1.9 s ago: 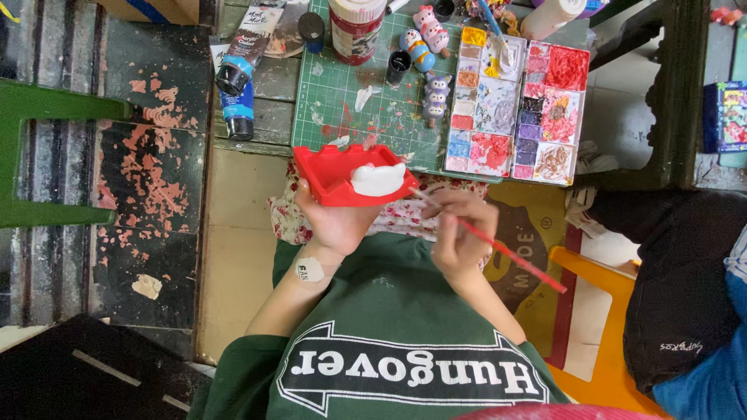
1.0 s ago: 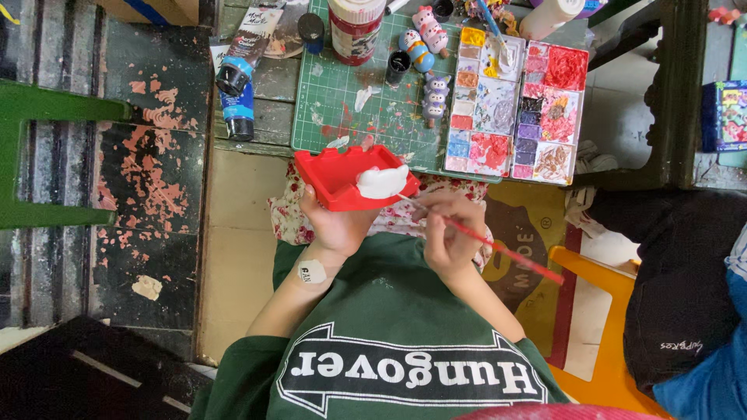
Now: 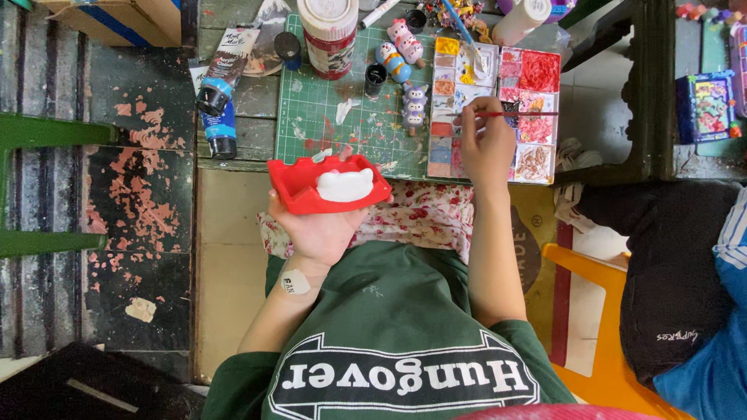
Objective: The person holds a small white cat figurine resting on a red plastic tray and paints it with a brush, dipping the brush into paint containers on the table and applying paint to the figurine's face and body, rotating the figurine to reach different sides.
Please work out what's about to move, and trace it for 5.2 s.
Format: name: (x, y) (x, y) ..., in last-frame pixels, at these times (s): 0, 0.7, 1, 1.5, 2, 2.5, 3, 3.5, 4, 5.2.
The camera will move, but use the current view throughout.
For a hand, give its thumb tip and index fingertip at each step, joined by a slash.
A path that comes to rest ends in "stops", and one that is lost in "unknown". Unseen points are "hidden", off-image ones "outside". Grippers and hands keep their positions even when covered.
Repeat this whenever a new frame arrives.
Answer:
red tray with white cat figurine: (328, 186) (344, 189) (343, 191) (343, 190) (337, 191) (350, 199) (348, 192) (348, 187) (348, 188) (361, 217)
thin red paintbrush: (509, 114) (472, 214) (477, 212) (478, 209) (541, 204) (512, 204) (483, 214) (423, 224) (418, 230) (474, 241)
left hand: (263, 191)/(325, 151) (284, 180)/(358, 152) (285, 180)/(365, 155) (284, 182)/(355, 156) (291, 208)/(317, 151) (405, 215)/(284, 178) (392, 216)/(288, 188) (396, 208)/(294, 208) (387, 201)/(292, 224) (402, 223)/(309, 245)
right hand: (466, 110)/(466, 112) (431, 207)/(444, 203) (436, 201)/(447, 200) (435, 198)/(447, 196) (517, 182)/(521, 182) (489, 185)/(486, 184) (468, 181)/(459, 174) (389, 244)/(406, 182) (381, 247)/(405, 203) (440, 223)/(446, 217)

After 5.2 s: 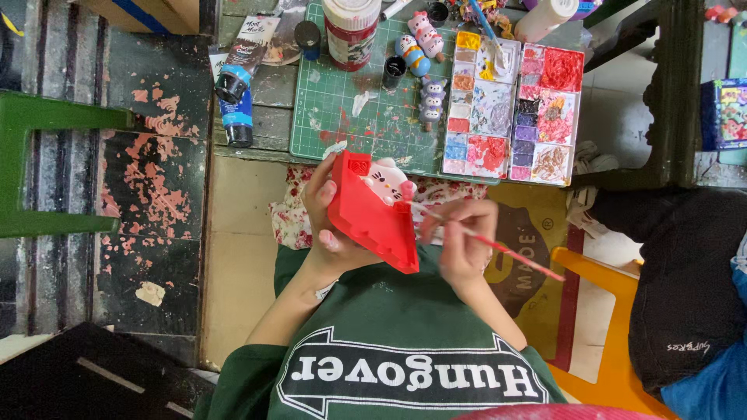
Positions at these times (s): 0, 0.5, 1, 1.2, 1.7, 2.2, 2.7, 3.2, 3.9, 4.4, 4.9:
red tray with white cat figurine: (375, 210) (375, 209) (375, 208) (375, 209) (373, 208) (373, 208) (373, 209) (367, 201) (346, 151) (349, 146) (346, 153)
thin red paintbrush: (486, 240) (466, 245) (463, 245) (464, 244) (464, 245) (463, 244) (462, 244) (487, 244) (408, 205) (417, 203) (416, 207)
left hand: (414, 219)/(323, 235) (413, 224)/(328, 236) (413, 229)/(336, 234) (413, 228)/(335, 232) (409, 230)/(333, 230) (409, 229)/(333, 230) (413, 233)/(336, 229) (406, 220)/(326, 224) (392, 164)/(290, 138) (395, 161)/(297, 141) (399, 170)/(281, 153)
right hand: (451, 221)/(458, 215) (421, 219)/(435, 217) (418, 217)/(430, 216) (418, 217)/(429, 216) (421, 217)/(431, 216) (419, 218)/(430, 217) (419, 218)/(430, 217) (459, 217)/(467, 212) (373, 184)/(408, 161) (379, 178)/(411, 158) (371, 190)/(407, 163)

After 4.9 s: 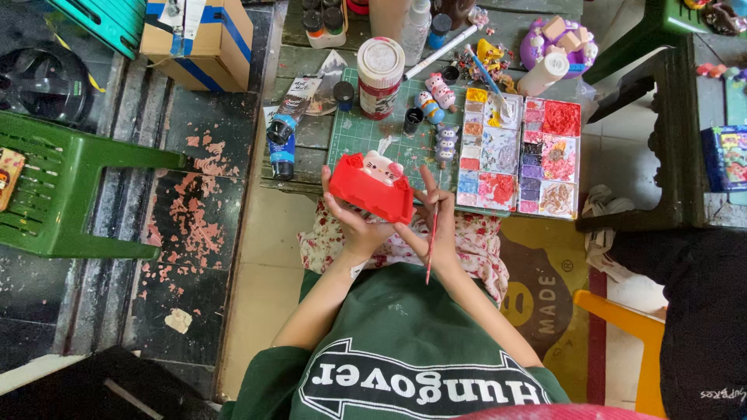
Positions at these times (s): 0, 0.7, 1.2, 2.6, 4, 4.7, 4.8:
red tray with white cat figurine: (371, 187) (368, 187) (361, 193) (357, 195) (364, 197) stops
thin red paintbrush: (433, 237) (424, 237) (418, 242) outside outside outside outside
left hand: (418, 204)/(317, 185) (340, 209)/(325, 156) (355, 201)/(346, 167) (330, 178)/(363, 158) (341, 183)/(374, 170) (343, 188)/(368, 174) (341, 191)/(367, 174)
right hand: (392, 221)/(425, 197) (387, 222)/(423, 197) (381, 229)/(412, 201) outside outside outside outside

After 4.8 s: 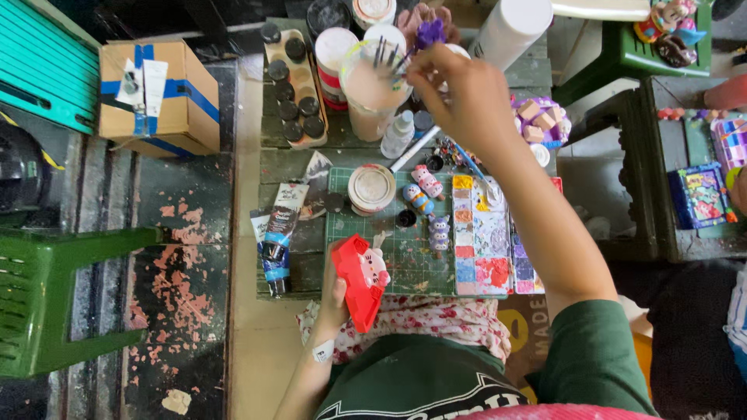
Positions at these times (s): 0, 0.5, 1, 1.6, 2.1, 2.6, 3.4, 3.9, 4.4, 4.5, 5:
red tray with white cat figurine: (360, 280) (357, 277) (355, 266) (352, 271) (356, 271) (361, 269) (380, 300) (407, 335) (422, 339) (427, 340) (428, 348)
thin red paintbrush: (438, 73) (506, 334) (512, 306) (521, 187) (527, 164) (565, 177) (521, 326) (541, 344) (507, 390) (497, 385) (500, 366)
left hand: (337, 280)/(359, 247) (338, 280)/(351, 237) (339, 257)/(353, 220) (338, 262)/(357, 229) (343, 261)/(358, 232) (348, 256)/(361, 222) (360, 319)/(371, 278) (412, 383)/(372, 299) (456, 369)/(384, 321) (459, 362)/(386, 320) (467, 372)/(394, 331)
right hand: (415, 82)/(420, 73) (485, 324)/(486, 320) (495, 297)/(499, 296) (521, 177)/(528, 174) (503, 148)/(512, 147) (564, 161)/(552, 159) (479, 309)/(485, 309) (486, 326)/(500, 324) (452, 358)/(467, 357) (444, 357)/(459, 358) (447, 348)/(459, 347)

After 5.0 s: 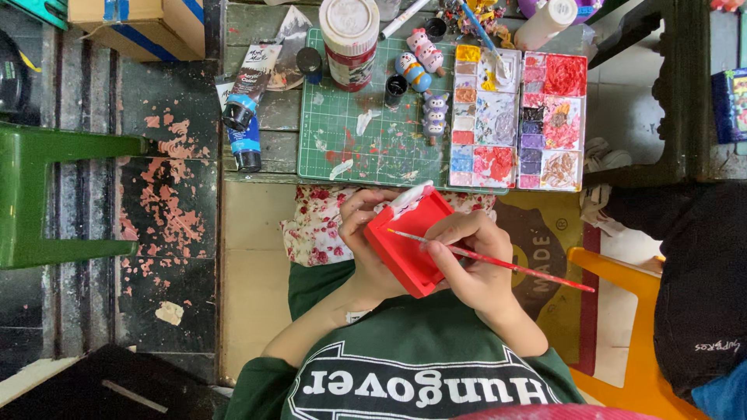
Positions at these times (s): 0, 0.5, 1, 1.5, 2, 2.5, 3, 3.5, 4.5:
red tray with white cat figurine: (412, 239) (412, 241) (412, 242) (412, 242) (412, 238) (392, 254) (402, 259) stops
thin red paintbrush: (490, 260) (492, 259) (491, 258) (493, 256) (537, 245) (528, 190) (514, 201) (522, 219) (512, 232)
left hand: (454, 269)/(374, 214) (453, 272)/(373, 216) (454, 273)/(373, 217) (455, 278)/(373, 216) (431, 286)/(372, 196) (375, 256)/(393, 200) (397, 264)/(395, 202) (385, 264)/(392, 200) (387, 267)/(393, 200)
right hand: (433, 242)/(446, 240) (431, 239)/(445, 239) (431, 237)/(444, 236) (433, 236)/(445, 236) (474, 221)/(486, 214) (449, 205)/(453, 200) (437, 206)/(443, 203) (444, 212)/(447, 207) (440, 217)/(447, 213)

